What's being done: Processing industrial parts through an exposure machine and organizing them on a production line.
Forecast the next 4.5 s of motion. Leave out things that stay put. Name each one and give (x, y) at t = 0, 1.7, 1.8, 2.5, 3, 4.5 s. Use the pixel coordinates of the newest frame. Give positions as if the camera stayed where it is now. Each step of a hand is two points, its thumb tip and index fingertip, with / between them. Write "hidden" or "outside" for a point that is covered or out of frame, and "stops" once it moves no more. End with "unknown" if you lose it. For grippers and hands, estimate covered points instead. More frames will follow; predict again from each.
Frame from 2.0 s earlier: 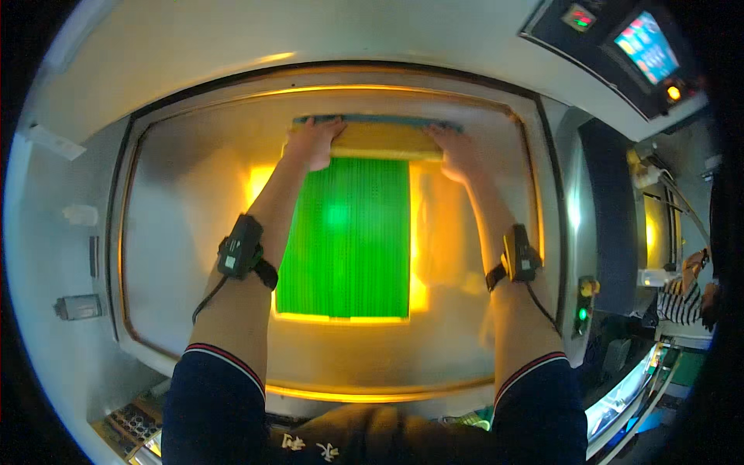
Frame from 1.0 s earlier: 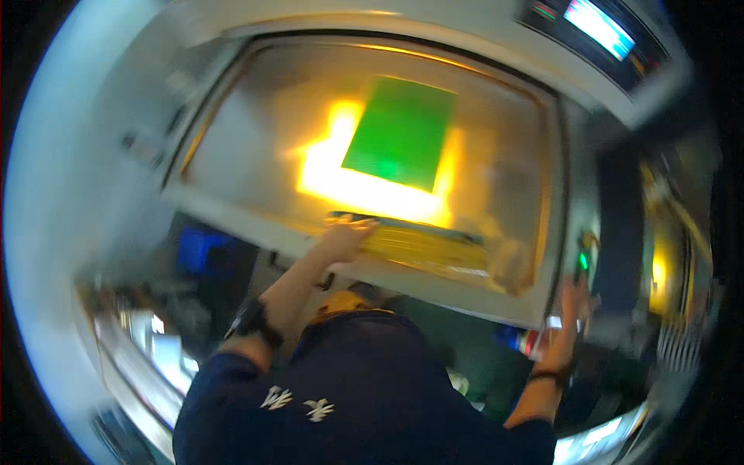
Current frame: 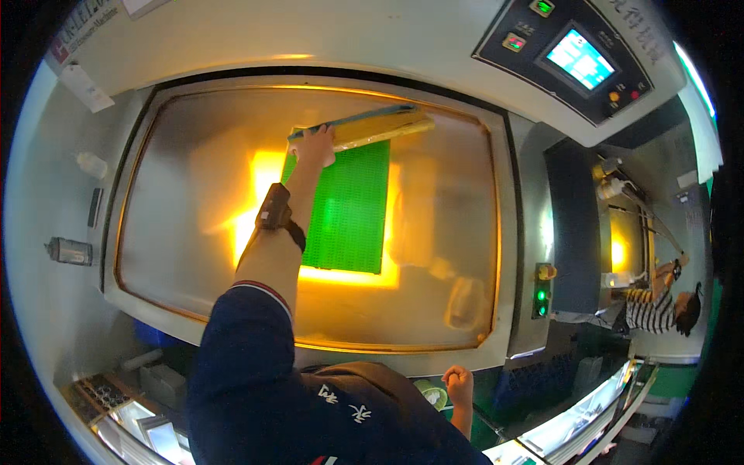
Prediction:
yellow squeegee: (363, 128) (296, 299) (296, 297) (298, 302) hidden hidden
translucent exposure frame lid with black handle: hidden hidden hidden (299, 194) (268, 313) hidden
left hand: (327, 151)/(329, 129) (266, 307)/(277, 291) (266, 308)/(277, 290) (249, 285)/(269, 291) (210, 336)/(224, 345) (157, 325)/(202, 291)
right hand: (453, 377)/(445, 379) (361, 366)/(356, 369) (363, 373)/(357, 376) (372, 428)/(367, 430) (411, 411)/(408, 414) (231, 266)/(233, 271)

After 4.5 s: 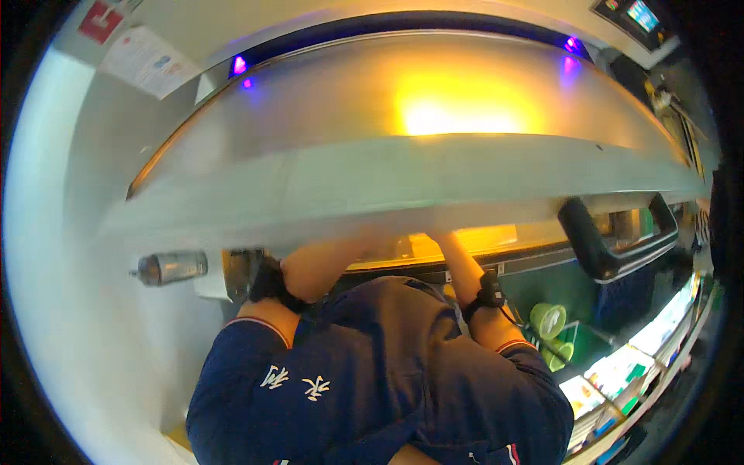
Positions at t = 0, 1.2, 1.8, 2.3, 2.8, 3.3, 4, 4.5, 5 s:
dark green patterned circuit board: hidden (488, 434) outside outside stops
white printed circuit board: hidden outside outside outside outside (526, 347) (359, 169) (358, 161) (358, 153)
translucent exposure frame lid with black handle: (413, 122) (413, 122) (413, 122) (413, 122) (413, 122) (413, 122) (413, 122) (413, 122) (364, 167)
left hand: (458, 270)/(474, 215) (460, 316)/(455, 322) outside outside outside (481, 322)/(485, 309) (377, 220)/(381, 198) (369, 190)/(368, 174) (414, 256)/(409, 227)
right hand: (403, 213)/(403, 219) (434, 413)/(424, 404) (373, 447)/(376, 437) (360, 442)/(364, 436) (385, 455)/(389, 448) (393, 433)/(393, 426) (450, 377)/(446, 369) (566, 304)/(596, 293) (585, 281)/(595, 257)

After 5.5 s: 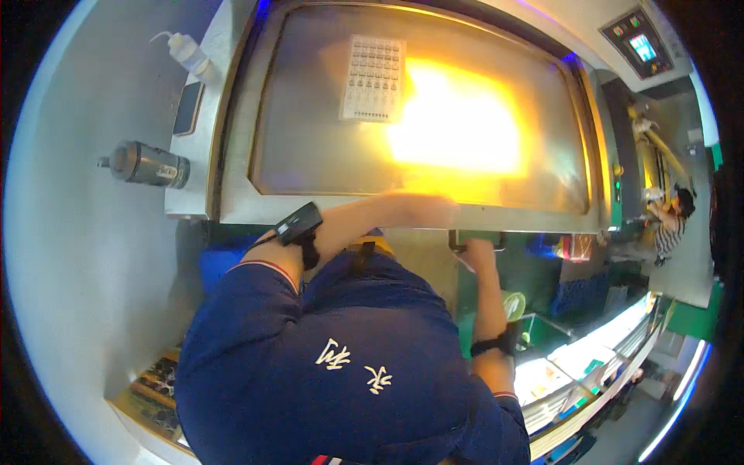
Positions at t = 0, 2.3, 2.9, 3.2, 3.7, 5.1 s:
yellow squeegee: hidden hidden (476, 314) (521, 275) (417, 194) (386, 189)
left hand: (441, 219)/(445, 206) (413, 190)/(389, 157) (401, 160)/(407, 124) (437, 171)/(453, 137) (350, 202)/(367, 165) (333, 196)/(347, 172)
right hand: (455, 252)/(467, 248) (459, 248)/(459, 242) (439, 326)/(443, 321) (482, 300)/(489, 292) (458, 222)/(454, 207) (439, 201)/(425, 178)

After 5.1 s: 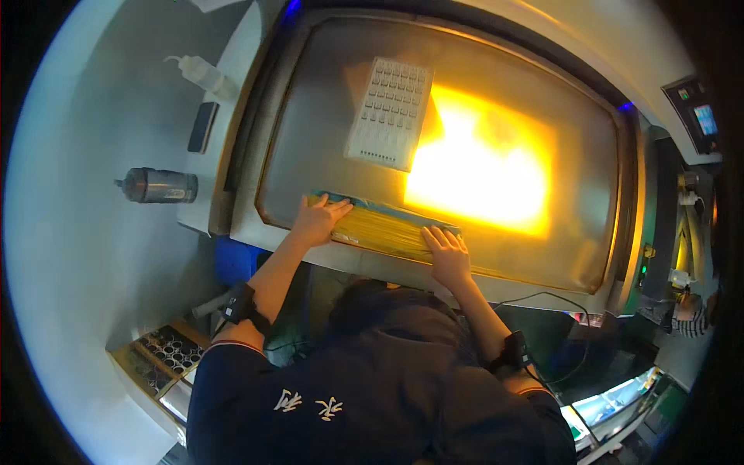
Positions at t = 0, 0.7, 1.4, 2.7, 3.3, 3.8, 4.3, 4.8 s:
yellow squeegee: (384, 230) (406, 84) (400, 174) (504, 251) (493, 249) (500, 255) (507, 269) (470, 239)
left hand: (331, 226)/(349, 204) (368, 88)/(379, 67) (350, 168)/(361, 150) (450, 263)/(461, 240) (438, 273)/(454, 243) (444, 280)/(466, 247) (467, 287)/(478, 258) (428, 243)/(442, 225)
right hand: (436, 253)/(427, 227) (465, 107)/(449, 86) (453, 202)/(441, 180) (646, 248)/(653, 237) unknown

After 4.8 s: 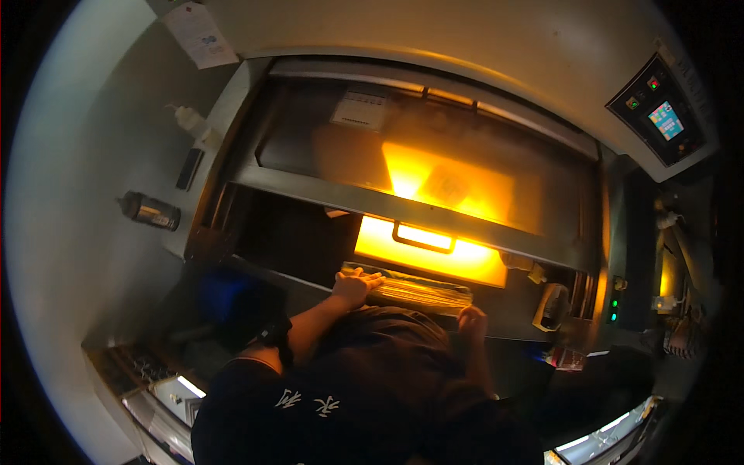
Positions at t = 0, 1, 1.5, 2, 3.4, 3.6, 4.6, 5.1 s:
bright green circuit board: hidden (528, 282) (528, 282) (528, 282) outside outside stops
translucent exposure frame lid with black handle: (424, 157) (424, 157) (478, 243) (535, 211) (496, 127) stops
left hand: (367, 295)/(382, 278) (355, 237)/(383, 246) (315, 317)/(350, 330) (288, 355)/(348, 329) (428, 384)/(430, 387) (426, 414)/(423, 417) outside outside/(564, 456)
right hand: (465, 314)/(460, 318) (452, 395)/(447, 397) (445, 401)/(444, 401) (476, 340)/(470, 341) outside outside (353, 456)/(357, 457) (379, 464)/(378, 462)

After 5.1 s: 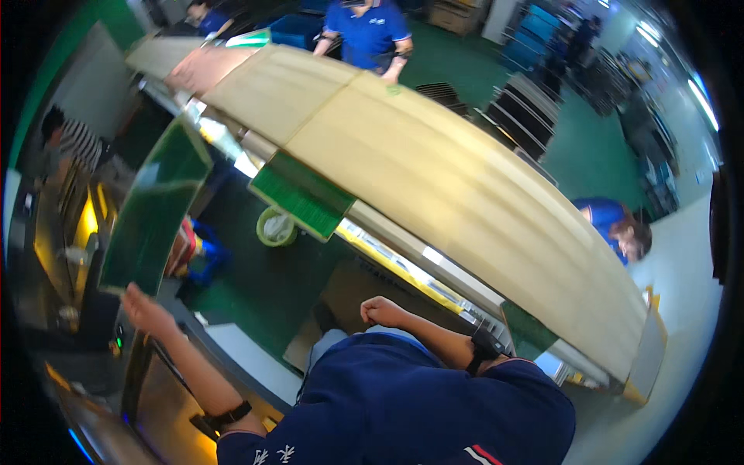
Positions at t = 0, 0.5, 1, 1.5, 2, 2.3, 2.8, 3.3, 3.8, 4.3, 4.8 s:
narrow green circuit board: (157, 207) (221, 464) outside outside stops
left hand: (132, 287)/(135, 285) outside (238, 449)/(230, 456) outside unknown
right hand: (369, 317)/(367, 322) (337, 328)/(337, 335) (262, 364)/(267, 370) (244, 358)/(250, 360) (241, 334)/(246, 333) (248, 327)/(254, 326) (273, 301)/(278, 299) (269, 305)/(272, 306) (253, 328)/(256, 329) (269, 394)/(268, 393) (296, 404)/(291, 402)

